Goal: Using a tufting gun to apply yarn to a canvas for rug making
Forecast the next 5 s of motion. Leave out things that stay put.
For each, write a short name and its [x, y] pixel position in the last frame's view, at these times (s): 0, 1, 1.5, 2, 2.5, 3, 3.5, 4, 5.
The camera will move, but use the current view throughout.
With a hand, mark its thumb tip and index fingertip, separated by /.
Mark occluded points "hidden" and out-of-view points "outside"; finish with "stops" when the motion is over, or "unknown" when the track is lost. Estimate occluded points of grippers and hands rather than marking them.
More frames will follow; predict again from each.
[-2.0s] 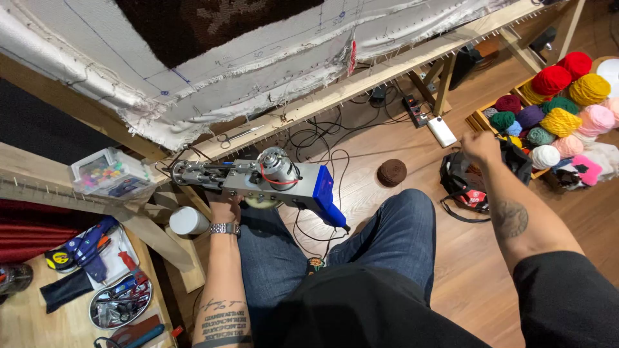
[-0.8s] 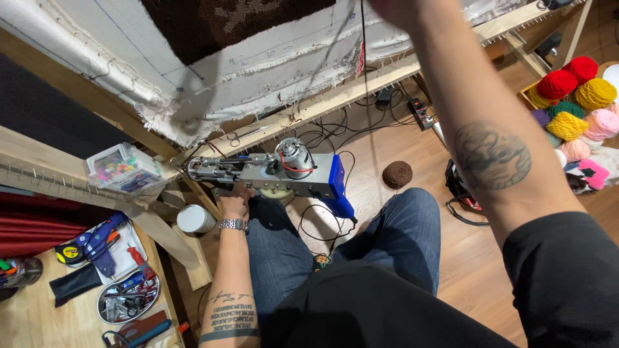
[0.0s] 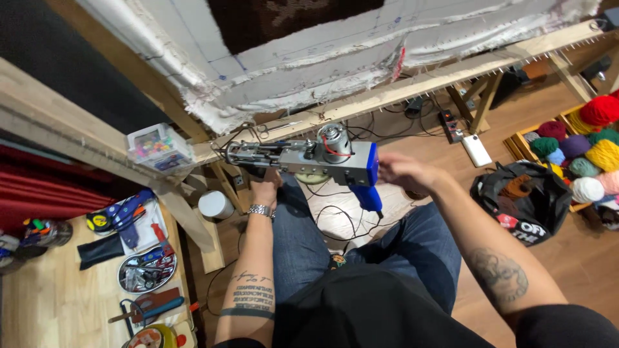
silver and blue tufting gun: [314, 159] [310, 137] [308, 136] [309, 136] [311, 134] [336, 120] [378, 60] [366, 66] [360, 66]
left hand: [276, 172]/[275, 178] [273, 163]/[281, 167] [277, 162]/[280, 164] [279, 164]/[281, 159] [274, 158]/[282, 169] [291, 128]/[283, 126] [327, 55]/[317, 51] [323, 55]/[317, 52] [296, 47]/[288, 53]
right hand: [379, 177]/[360, 161] [322, 168]/[342, 179] [318, 166]/[342, 181] [318, 167]/[341, 182] [324, 165]/[342, 182] [343, 164]/[351, 165] [369, 117]/[367, 112] [357, 114]/[354, 112] [348, 113]/[346, 127]

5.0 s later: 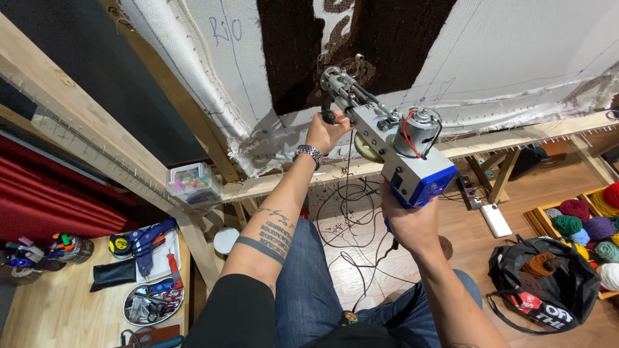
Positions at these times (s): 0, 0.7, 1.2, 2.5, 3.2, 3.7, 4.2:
silver and blue tufting gun: [392, 143] [384, 137] [364, 126] [363, 121] [367, 117] [370, 114] [369, 109]
brown yarn strand: [348, 159] [347, 161] [337, 161] [341, 152] [345, 153] [344, 150] [338, 146]
left hand: [334, 117]/[326, 121] [340, 115]/[336, 110] [316, 102]/[330, 102] [327, 103]/[331, 94] [332, 98]/[329, 91] [337, 99]/[330, 88] [338, 96]/[331, 84]
right hand: [381, 187]/[379, 199] [378, 178]/[376, 188] [360, 168]/[365, 154] [344, 149]/[350, 164] [346, 144]/[350, 162] [346, 146]/[348, 150] [344, 143]/[347, 166]

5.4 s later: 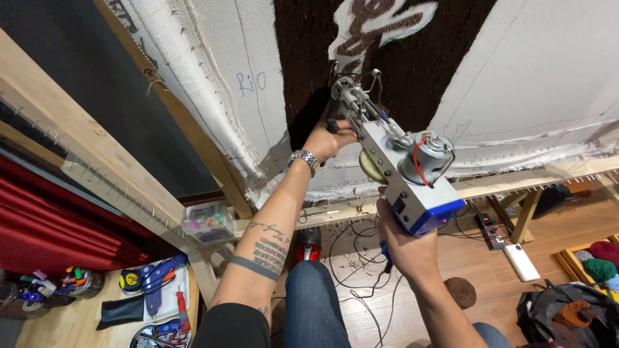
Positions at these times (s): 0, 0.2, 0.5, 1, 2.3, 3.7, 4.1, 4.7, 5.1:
silver and blue tufting gun: [399, 159] [417, 171] [443, 185] [455, 200] [455, 179] [443, 178] [435, 177] [438, 181] [433, 178]
brown yarn strand: [368, 191] [376, 190] [395, 200] [392, 214] [372, 200] [381, 198] stops
left hand: [359, 139]/[355, 126] [370, 150]/[369, 137] [391, 165]/[390, 165] [401, 178]/[395, 183] [382, 169]/[383, 164] [385, 175]/[380, 167] stops
right hand: [375, 201]/[375, 215] [402, 219]/[404, 232] [441, 240]/[439, 227] [454, 254]/[450, 236] [450, 230]/[452, 242] [437, 230]/[440, 237] [431, 229]/[435, 240] [435, 233]/[443, 248] [434, 233]/[435, 238]

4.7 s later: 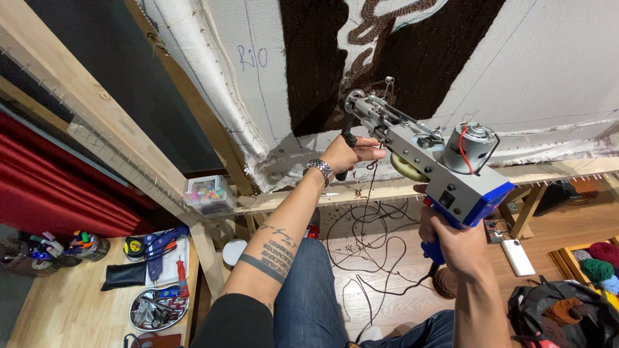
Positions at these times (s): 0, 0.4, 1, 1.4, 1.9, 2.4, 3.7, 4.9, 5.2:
silver and blue tufting gun: [431, 159] [427, 156] [418, 154] [423, 160] [422, 159] [413, 155] [384, 150] [380, 146] [397, 143]
brown yarn strand: [373, 176] [373, 175] [371, 175] [372, 178] [369, 177] [366, 174] [364, 185] [356, 181] [366, 175]
left hand: [383, 156]/[379, 143] [382, 154]/[377, 142] [379, 150]/[374, 138] [382, 155]/[375, 142] [380, 154]/[373, 142] [375, 148]/[371, 137] [337, 118]/[325, 126] [334, 110]/[324, 123] [336, 110]/[325, 124]
right hand: [421, 207]/[428, 221] [420, 208]/[421, 212] [415, 207]/[407, 194] [421, 213]/[413, 208] [418, 211]/[413, 201] [409, 203]/[407, 199] [369, 189]/[373, 179] [369, 189]/[372, 179] [374, 184]/[377, 175]

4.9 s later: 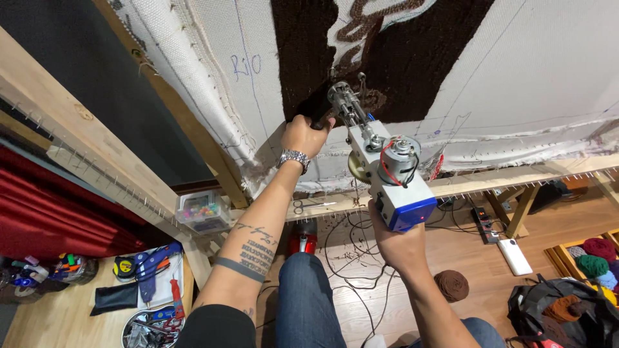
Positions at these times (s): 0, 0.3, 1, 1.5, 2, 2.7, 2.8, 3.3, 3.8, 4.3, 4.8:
silver and blue tufting gun: [379, 159] [397, 156] [382, 157] [386, 159] [382, 157] [385, 149] [386, 150] [391, 142] [393, 140] [395, 138] [402, 145]
left hand: [329, 123]/[319, 136] [331, 123]/[321, 136] [322, 120]/[315, 132] [328, 120]/[315, 137] [326, 115]/[316, 134] [327, 109]/[317, 131] [327, 108]/[316, 128] [326, 107]/[318, 123] [327, 99]/[317, 119] [326, 91]/[316, 115] [333, 101]/[319, 124]
right hand: [370, 206]/[373, 195] [375, 200]/[378, 191] [363, 196]/[374, 191] [366, 207]/[369, 201] [366, 202]/[375, 193] [368, 193]/[377, 184] [370, 191]/[378, 182] [370, 187]/[381, 182] [369, 178]/[382, 178] [372, 186]/[377, 190] [386, 204]/[387, 193]

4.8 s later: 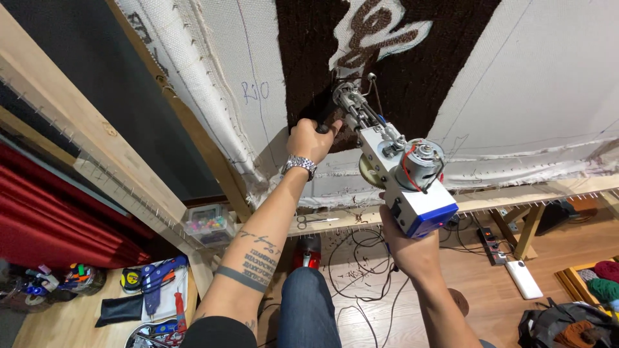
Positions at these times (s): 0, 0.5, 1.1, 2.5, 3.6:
silver and blue tufting gun: [397, 162] [393, 161] [390, 162] [428, 205] [397, 254]
brown yarn strand: hidden hidden hidden [373, 229] [358, 201]
left hand: [333, 122]/[321, 142] [330, 119]/[319, 137] [331, 117]/[320, 132] [366, 203]/[362, 210] [357, 230]/[357, 230]
right hand: [381, 217]/[383, 207] [369, 207]/[363, 210] [366, 204]/[360, 201] [474, 262]/[447, 251] [461, 300]/[462, 292]

